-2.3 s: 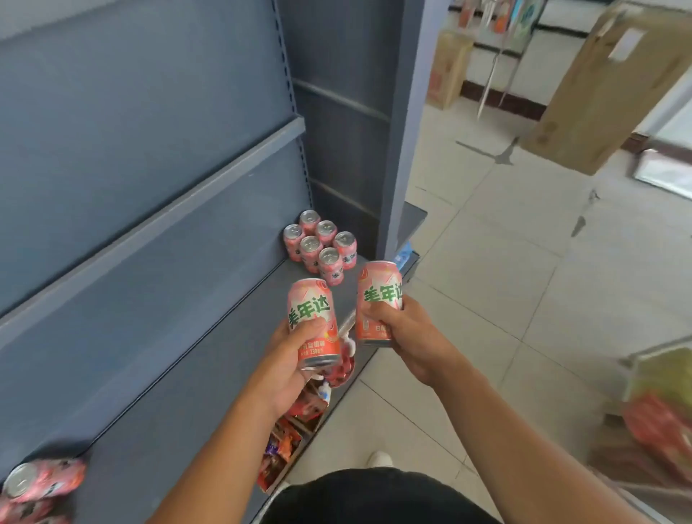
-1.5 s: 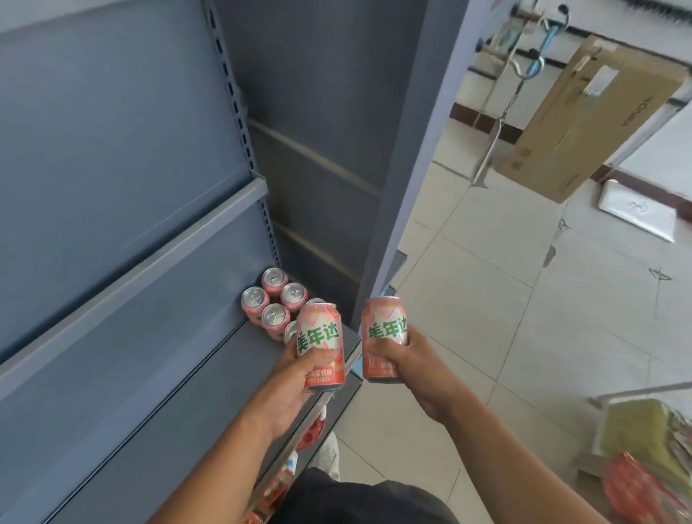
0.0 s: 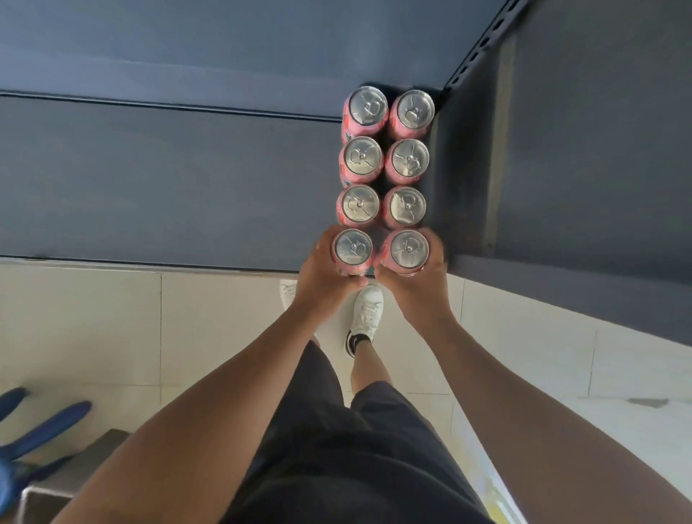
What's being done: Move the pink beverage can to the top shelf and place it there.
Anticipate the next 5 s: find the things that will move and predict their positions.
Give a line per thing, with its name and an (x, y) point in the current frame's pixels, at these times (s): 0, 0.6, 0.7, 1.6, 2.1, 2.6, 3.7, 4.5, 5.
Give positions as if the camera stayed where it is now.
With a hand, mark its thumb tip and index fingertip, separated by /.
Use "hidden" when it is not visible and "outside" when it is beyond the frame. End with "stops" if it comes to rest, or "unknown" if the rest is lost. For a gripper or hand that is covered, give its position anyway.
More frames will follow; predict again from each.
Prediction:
left hand: (372, 280)/(354, 236) (378, 269)/(351, 231) (377, 272)/(351, 231) (334, 303)/(319, 262) (243, 358)/(207, 318) outside outside outside outside
right hand: (373, 268)/(401, 235) (368, 268)/(406, 233) (370, 268)/(406, 233) (374, 300)/(386, 266) (302, 327)/(295, 280) (73, 400)/(75, 340) outside outside outside

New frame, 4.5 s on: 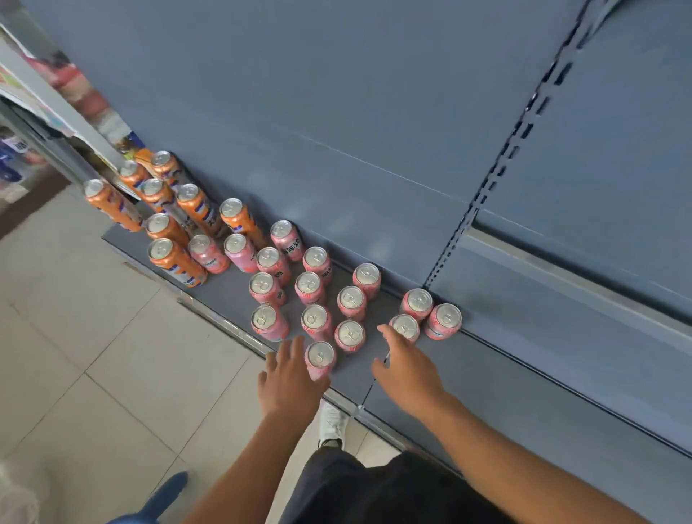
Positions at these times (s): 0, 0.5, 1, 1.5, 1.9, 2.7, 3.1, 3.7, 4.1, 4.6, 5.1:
pink Mirinda can: (320, 359) (320, 359) (320, 359) (307, 342) (318, 306) (410, 363) outside outside outside outside outside
pink Mirinda can: (349, 336) (349, 336) (347, 333) (354, 336) (374, 326) (467, 396) outside outside outside outside outside
left hand: (328, 369)/(301, 332) (326, 375)/(315, 339) (327, 374)/(319, 345) (312, 346)/(302, 322) (297, 273)/(332, 289) (414, 356)/(422, 357) outside outside outside outside outside
right hand: (379, 358)/(380, 325) (349, 350)/(363, 319) (329, 348)/(346, 324) (343, 343)/(354, 328) (378, 309)/(372, 310) (455, 383)/(457, 381) outside outside outside outside outside

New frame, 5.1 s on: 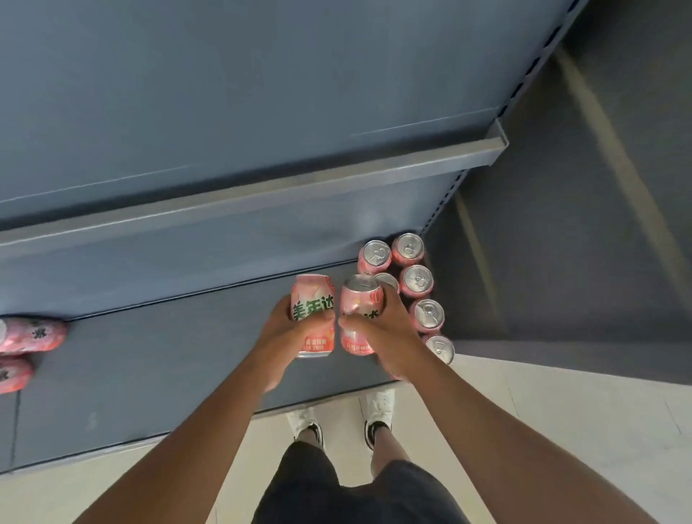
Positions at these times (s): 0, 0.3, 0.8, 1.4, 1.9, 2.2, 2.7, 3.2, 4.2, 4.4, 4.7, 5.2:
pink Mirinda can: (313, 314) (312, 285) (309, 269) (310, 267) (310, 274) stops
pink Mirinda can: (361, 313) (355, 283) (342, 263) (341, 262) (344, 268) stops
left hand: (334, 317)/(325, 300) (330, 298)/(318, 273) (332, 284)/(306, 264) (332, 281)/(305, 263) (319, 293)/(295, 268) (310, 312)/(292, 282) (294, 358)/(269, 327) (210, 453)/(174, 423) outside outside outside outside
right hand: (340, 321)/(359, 290) (343, 299)/(352, 266) (338, 284)/(346, 248) (336, 285)/(357, 247) (350, 290)/(362, 259) (354, 306)/(363, 274) (341, 331)/(340, 289) (257, 407)/(254, 371) outside outside outside outside

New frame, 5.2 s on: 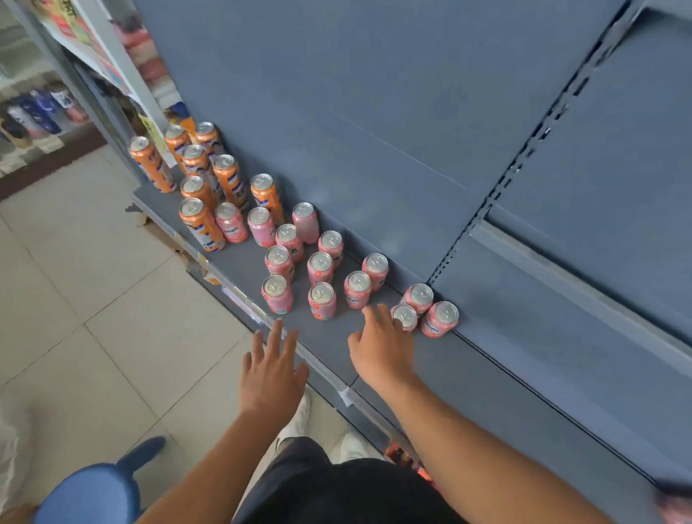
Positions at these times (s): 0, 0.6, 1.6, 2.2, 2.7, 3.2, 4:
pink Mirinda can: (322, 300) (322, 300) (325, 297) (341, 228) (399, 294) (457, 438) outside
pink Mirinda can: (403, 318) (403, 318) (389, 323) (401, 270) (440, 371) outside outside
left hand: (306, 356)/(294, 323) (309, 316)/(304, 288) (330, 310)/(328, 284) (338, 194)/(364, 223) (405, 258)/(417, 295) (462, 454)/(469, 453) outside
right hand: (362, 331)/(366, 310) (359, 327)/(403, 335) (379, 315)/(386, 315) (430, 240)/(402, 241) (485, 362)/(438, 337) outside/(490, 505) unknown

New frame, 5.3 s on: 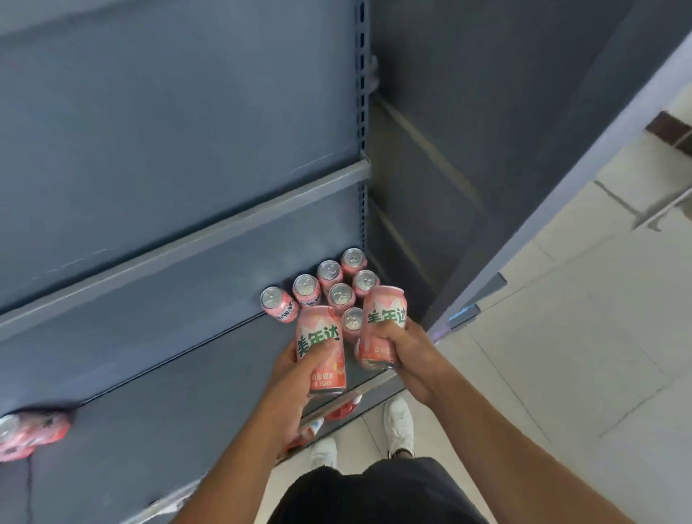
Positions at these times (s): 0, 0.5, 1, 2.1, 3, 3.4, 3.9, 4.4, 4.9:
pink Mirinda can: (321, 349) (283, 346) (280, 323) (294, 324) stops
pink Mirinda can: (382, 326) (325, 307) (300, 300) (315, 310) stops
left hand: (336, 346)/(329, 335) (298, 346)/(275, 326) (294, 335)/(274, 318) (308, 327)/(283, 314) (298, 360)/(274, 353) (269, 400)/(237, 392) outside outside outside
right hand: (362, 330)/(366, 318) (310, 312)/(317, 287) (298, 320)/(296, 289) (319, 330)/(321, 293) (321, 334)/(318, 313) (294, 369)/(284, 350) (197, 498)/(185, 477) outside outside

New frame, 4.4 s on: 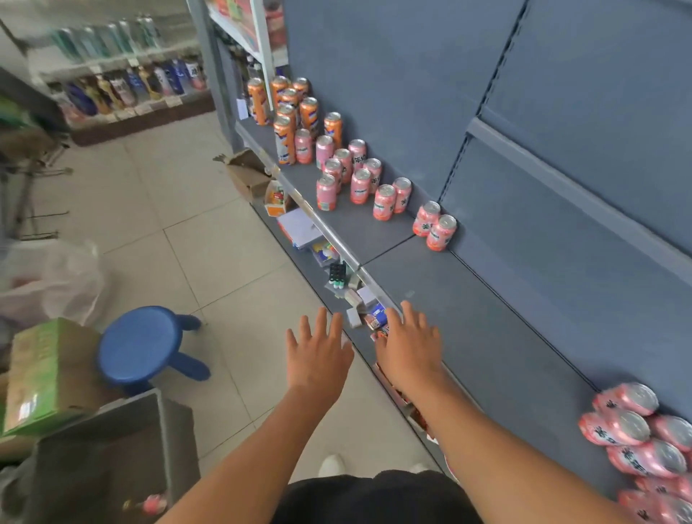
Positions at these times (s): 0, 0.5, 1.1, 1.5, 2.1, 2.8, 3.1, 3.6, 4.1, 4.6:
pink Mirinda can: (426, 218) (426, 218) (426, 218) (426, 218) (427, 215) (396, 206) (388, 166) (371, 134) (370, 135) (401, 167)
pink Mirinda can: (441, 232) (441, 232) (441, 232) (441, 232) (442, 229) (419, 232) (417, 205) (408, 158) (402, 168) (427, 215)
left hand: (348, 339)/(336, 310) (341, 264)/(331, 242) (376, 214)/(376, 205) (397, 216)/(405, 210) (420, 227)/(425, 214) (398, 207)/(399, 211) (387, 159)/(395, 174) (371, 117)/(380, 141) (372, 109)/(384, 142) (406, 152)/(413, 179)
right hand: (381, 332)/(387, 309) (373, 267)/(378, 258) (404, 234)/(410, 228) (404, 237)/(418, 235) (421, 224)/(438, 224) (412, 217)/(418, 228) (417, 183)/(420, 203) (421, 133)/(406, 143) (414, 142)/(401, 152) (447, 194)/(436, 198)

